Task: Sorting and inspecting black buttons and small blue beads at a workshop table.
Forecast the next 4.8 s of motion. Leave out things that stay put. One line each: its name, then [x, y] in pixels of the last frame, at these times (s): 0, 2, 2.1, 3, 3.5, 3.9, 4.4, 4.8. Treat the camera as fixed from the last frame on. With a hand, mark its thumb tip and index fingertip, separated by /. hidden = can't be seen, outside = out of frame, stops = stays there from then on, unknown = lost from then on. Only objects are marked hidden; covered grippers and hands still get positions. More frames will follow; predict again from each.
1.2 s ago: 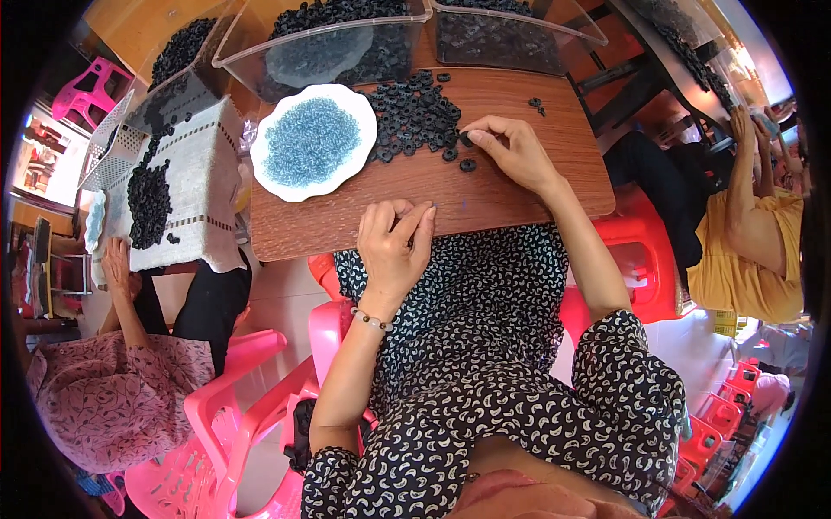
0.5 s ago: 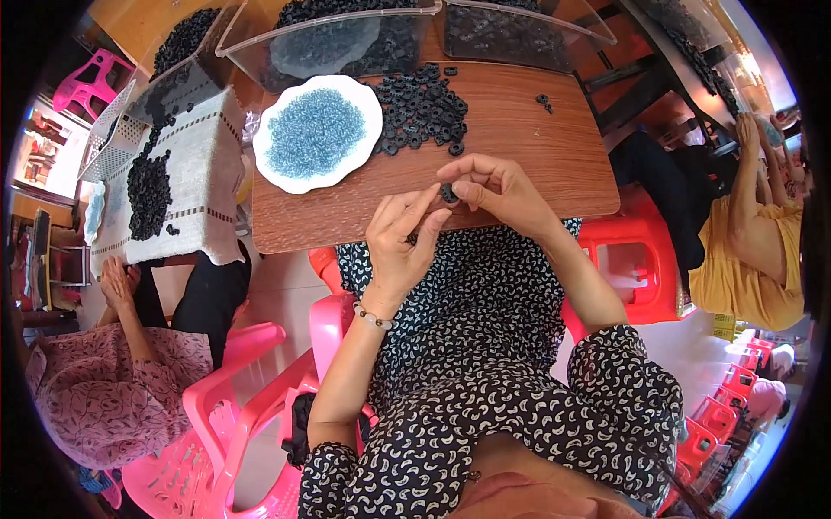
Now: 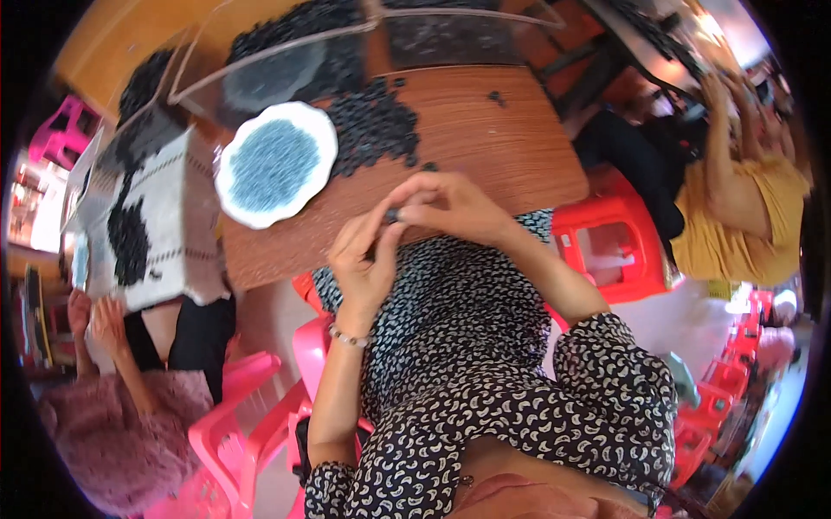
black ring button: [392, 215] [363, 219] [365, 219] [376, 216] [393, 219] [372, 214] stops
left hand: [399, 226]/[389, 200] [368, 222]/[358, 201] [371, 222]/[362, 201] [384, 221]/[371, 200] [401, 222]/[390, 203] [381, 217]/[368, 199] stops
right hand: [404, 214]/[394, 204] [423, 78]/[424, 81] [424, 81]/[425, 82] [386, 97]/[386, 97] [330, 23]/[329, 25] [329, 93]/[331, 90] [394, 153]/[392, 146] [375, 138]/[368, 134]

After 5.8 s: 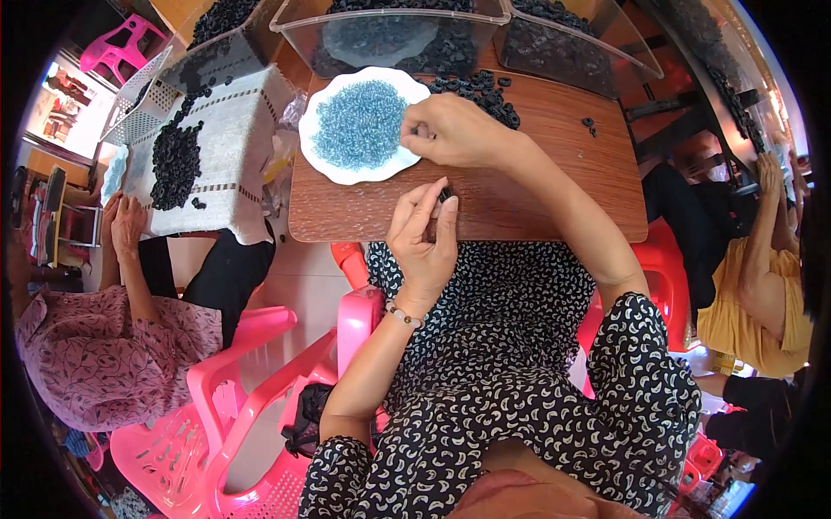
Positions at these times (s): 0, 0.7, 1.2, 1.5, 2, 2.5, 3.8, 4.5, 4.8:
black ring button: [445, 195] [453, 200] [458, 202] [461, 207] [466, 211] [472, 207] [494, 226] [494, 231] [492, 224]
black ring button: hidden hidden hidden hidden hidden [506, 196] [500, 225] [499, 231] [497, 220]
small translucent blue bead: [403, 139] [452, 191] hidden hidden hidden hidden hidden hidden hidden
left hand: [453, 200]/[443, 179] [458, 205]/[447, 184] [462, 208]/[458, 185] [465, 211]/[461, 188] [473, 215]/[469, 192] [477, 218]/[472, 192] [488, 231]/[500, 209] [484, 232]/[498, 214] [495, 232]/[499, 205]
right hand: [412, 143]/[415, 142] [460, 192]/[454, 195] [472, 195]/[482, 190] [471, 197]/[482, 191] [476, 205]/[475, 193] [511, 191]/[487, 192] [509, 221]/[501, 214] [506, 227]/[507, 221] [506, 216]/[502, 210]

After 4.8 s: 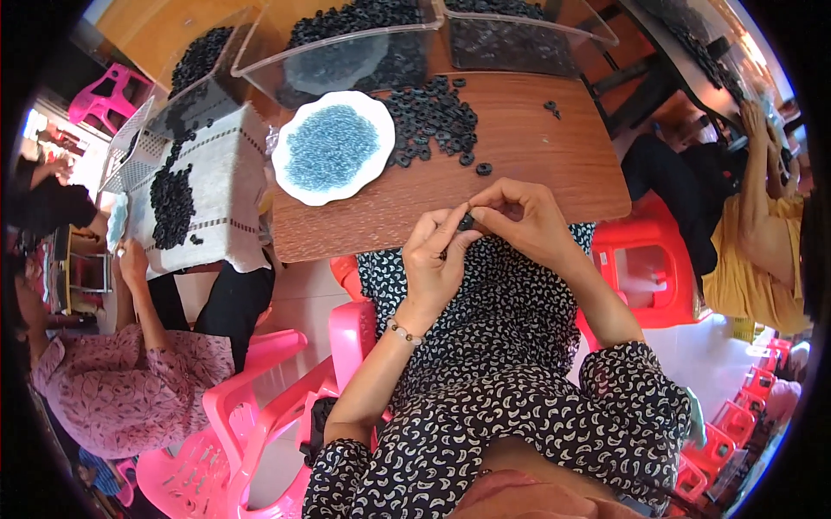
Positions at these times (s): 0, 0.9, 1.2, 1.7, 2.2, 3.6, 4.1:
black ring button: [465, 223] [455, 217] [460, 223] [468, 231] [465, 230] hidden [425, 217]
left hand: [470, 231]/[468, 203] [455, 222]/[458, 201] [453, 226]/[464, 206] [461, 233]/[471, 216] [462, 234]/[470, 217] [423, 224]/[421, 209] [422, 227]/[417, 208]
right hand: [477, 213]/[473, 208] [474, 214]/[470, 213] [477, 219]/[475, 219] [480, 226]/[481, 227] [481, 230]/[477, 221] [427, 217]/[412, 234] [441, 200]/[423, 221]

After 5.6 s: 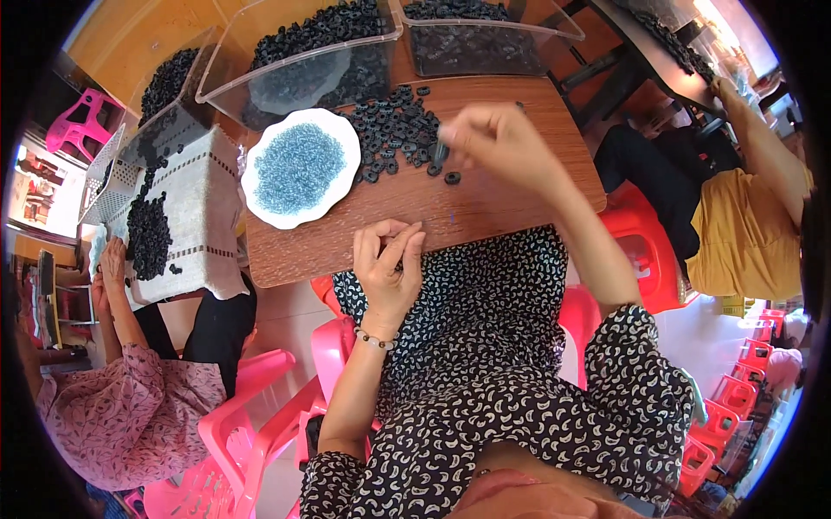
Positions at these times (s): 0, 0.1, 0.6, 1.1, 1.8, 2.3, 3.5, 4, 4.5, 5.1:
black ring button: [440, 152] [451, 71] hidden hidden hidden hidden hidden hidden hidden hidden
black ring button: [441, 147] [453, 67] hidden hidden hidden hidden hidden hidden hidden hidden
black ring button: hidden hidden hidden [441, 125] [421, 216] [408, 214] hidden [397, 215] [383, 211] [403, 218]
small translucent blue bead: hidden hidden hidden hidden hidden hidden hidden [349, 148] [362, 154] [410, 208]
left hand: [422, 235]/[417, 224] [418, 234]/[417, 226] [424, 231]/[422, 228] [425, 231]/[424, 229] [412, 226]/[403, 204] [408, 226]/[399, 202] unknown
right hand: [441, 130]/[448, 148] [453, 57]/[458, 73] [447, 73]/[446, 68] [444, 132]/[439, 118] [428, 209]/[416, 199] [413, 212]/[397, 205] [360, 159]/[360, 153] [350, 145]/[358, 143] [361, 149]/[371, 156] [412, 204]/[417, 212]

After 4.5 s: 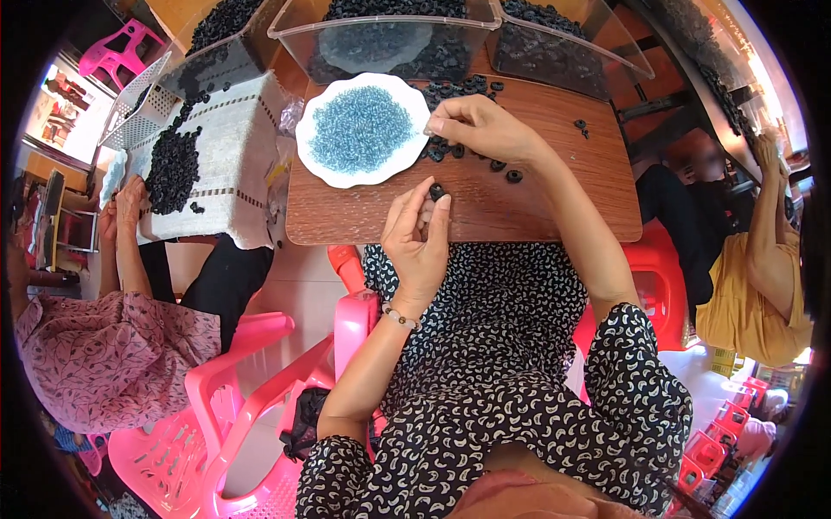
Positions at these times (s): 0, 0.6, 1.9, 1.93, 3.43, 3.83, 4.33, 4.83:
black ring button: [436, 192] [455, 203] [452, 200] [452, 200] [465, 208] stops
black ring button: hidden hidden [505, 132] [505, 132] [472, 205] stops
small translucent blue bead: [426, 132] [465, 194] hidden hidden hidden hidden hidden hidden
left hand: [444, 202]/[432, 180] [456, 208]/[455, 187] [454, 209]/[452, 187] [454, 209]/[452, 187] [463, 213]/[468, 190] stops
right hand: [428, 127]/[433, 136] [469, 191]/[469, 200] [515, 132]/[516, 126] [515, 133]/[517, 127] [484, 205]/[477, 200] stops

